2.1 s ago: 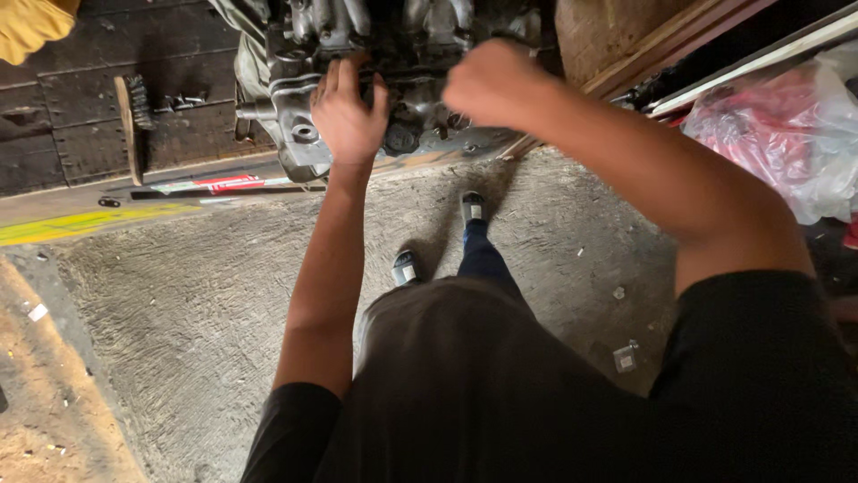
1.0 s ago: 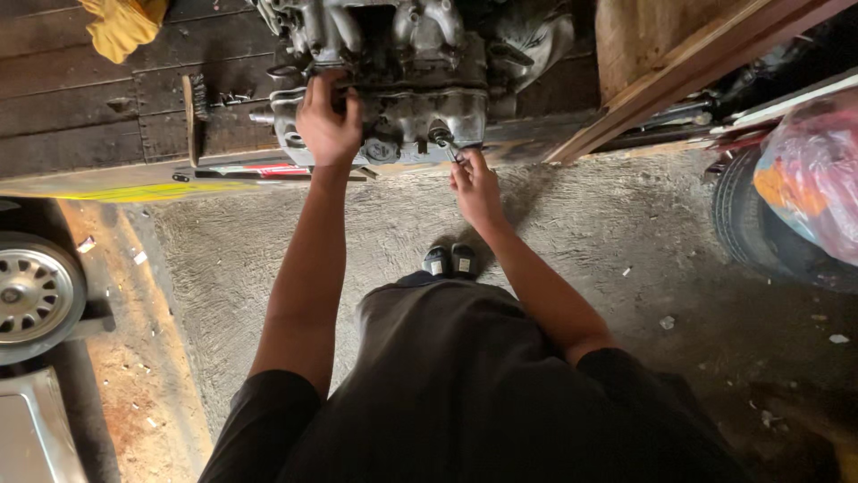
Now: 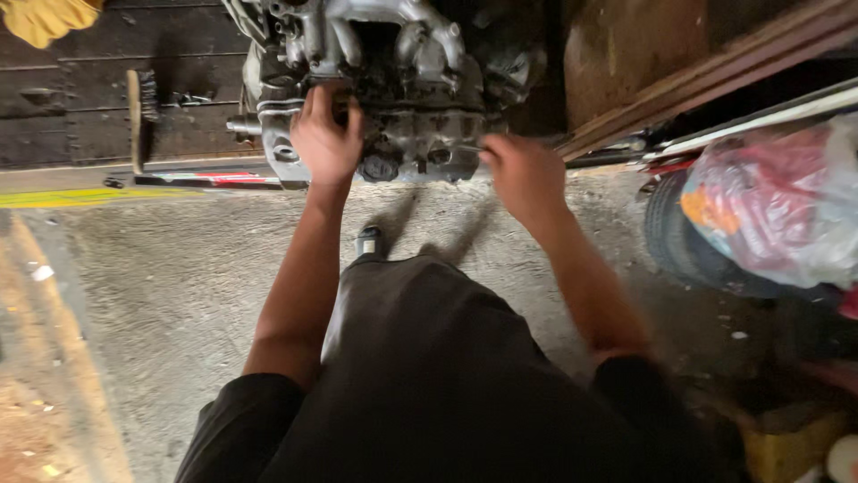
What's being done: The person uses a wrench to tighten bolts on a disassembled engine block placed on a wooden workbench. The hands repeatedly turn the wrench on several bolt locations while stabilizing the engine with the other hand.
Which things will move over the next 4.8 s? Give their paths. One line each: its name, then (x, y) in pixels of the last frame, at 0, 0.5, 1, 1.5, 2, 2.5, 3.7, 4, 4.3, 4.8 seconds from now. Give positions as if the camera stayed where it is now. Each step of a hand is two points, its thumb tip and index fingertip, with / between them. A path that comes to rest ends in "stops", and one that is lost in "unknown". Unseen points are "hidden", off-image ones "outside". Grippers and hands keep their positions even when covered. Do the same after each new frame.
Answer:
silver metal wrench: (477, 150) (467, 201) (476, 202) (473, 169) (486, 179) (460, 172) (502, 109) (492, 171) (460, 176) (465, 167)
left hand: (351, 94)/(342, 85) (368, 123)/(358, 105) (379, 143)/(369, 116) (379, 129)/(366, 106) (371, 113)/(358, 95) stops
right hand: (485, 157)/(487, 149) (465, 203)/(465, 196) (475, 204)/(475, 198) (482, 176)/(478, 169) (490, 175)/(491, 177) (461, 181)/(463, 180) (505, 123)/(508, 117) (486, 173)/(485, 175) (463, 184)/(465, 185) (460, 175)/(462, 176)

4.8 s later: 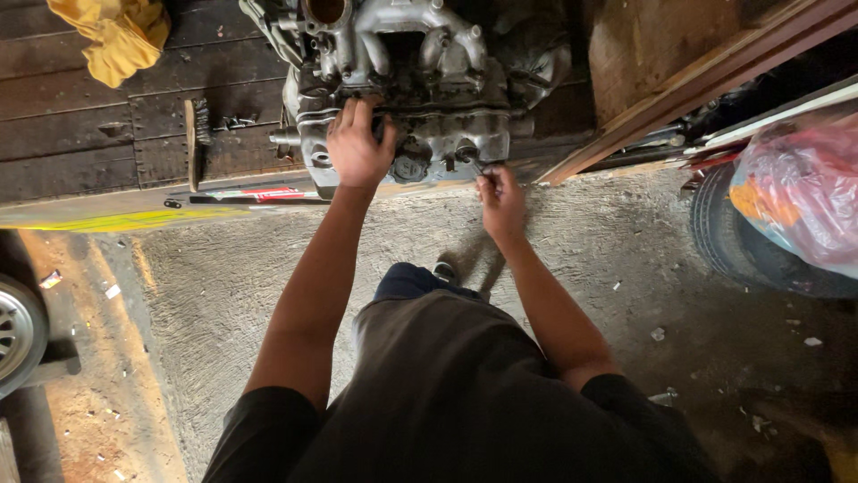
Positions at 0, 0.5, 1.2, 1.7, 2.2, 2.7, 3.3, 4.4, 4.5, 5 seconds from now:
silver metal wrench: (483, 172) (495, 159) (515, 161) (477, 181) (483, 178) (495, 158) (520, 173) (473, 181) (469, 181) (482, 175)
right hand: (478, 179)/(480, 181) (498, 163)/(504, 160) (518, 163)/(515, 167) (482, 189)/(482, 185) (483, 183)/(482, 182) (499, 161)/(500, 158) (523, 172)/(521, 171) (471, 188)/(470, 184) (467, 187)/(465, 185) (478, 184)/(478, 179)

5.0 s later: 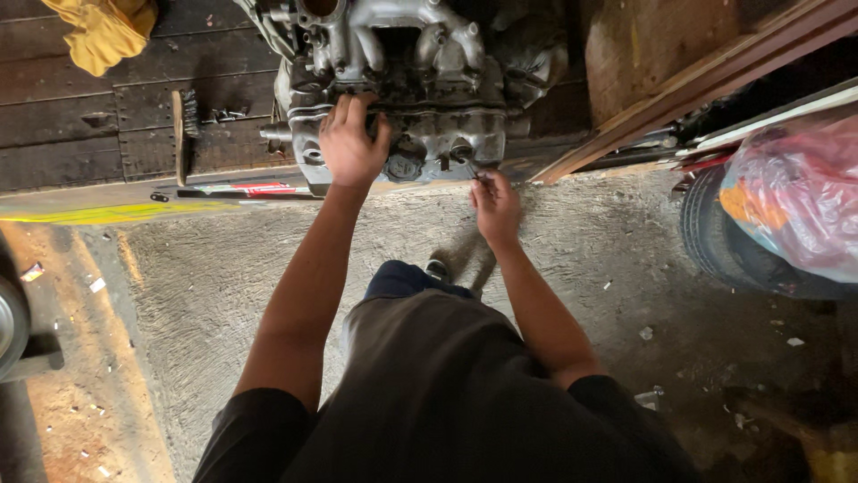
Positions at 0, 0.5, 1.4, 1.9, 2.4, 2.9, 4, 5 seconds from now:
silver metal wrench: (477, 173) (488, 158) (477, 188) (474, 184) (484, 174) (493, 153) (472, 178) (489, 165)
right hand: (473, 182)/(473, 177) (491, 162)/(495, 150) (479, 191)/(476, 192) (477, 190)/(474, 189) (485, 179)/(484, 173) (498, 155)/(500, 154) (470, 185)/(470, 187) (487, 170)/(490, 166)

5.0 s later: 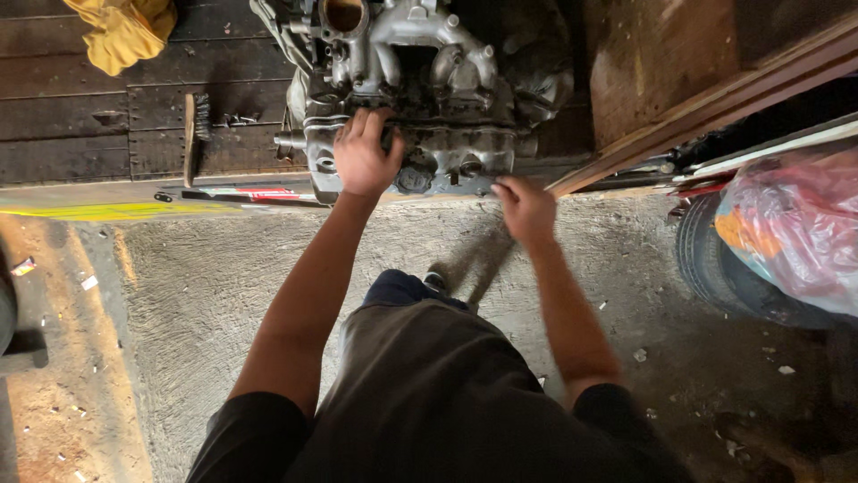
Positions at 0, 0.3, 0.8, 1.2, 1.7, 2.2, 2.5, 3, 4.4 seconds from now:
silver metal wrench: (495, 181) (488, 167) (530, 201) (477, 202) (475, 199) (498, 179) (497, 171) (492, 210) (469, 199)
right hand: (492, 187)/(495, 183) (497, 169)/(498, 170) (543, 185)/(547, 178) (477, 209)/(478, 203) (474, 203)/(473, 201) (504, 185)/(507, 183) (504, 174)/(508, 174) (497, 207)/(492, 207) (469, 204)/(466, 201)

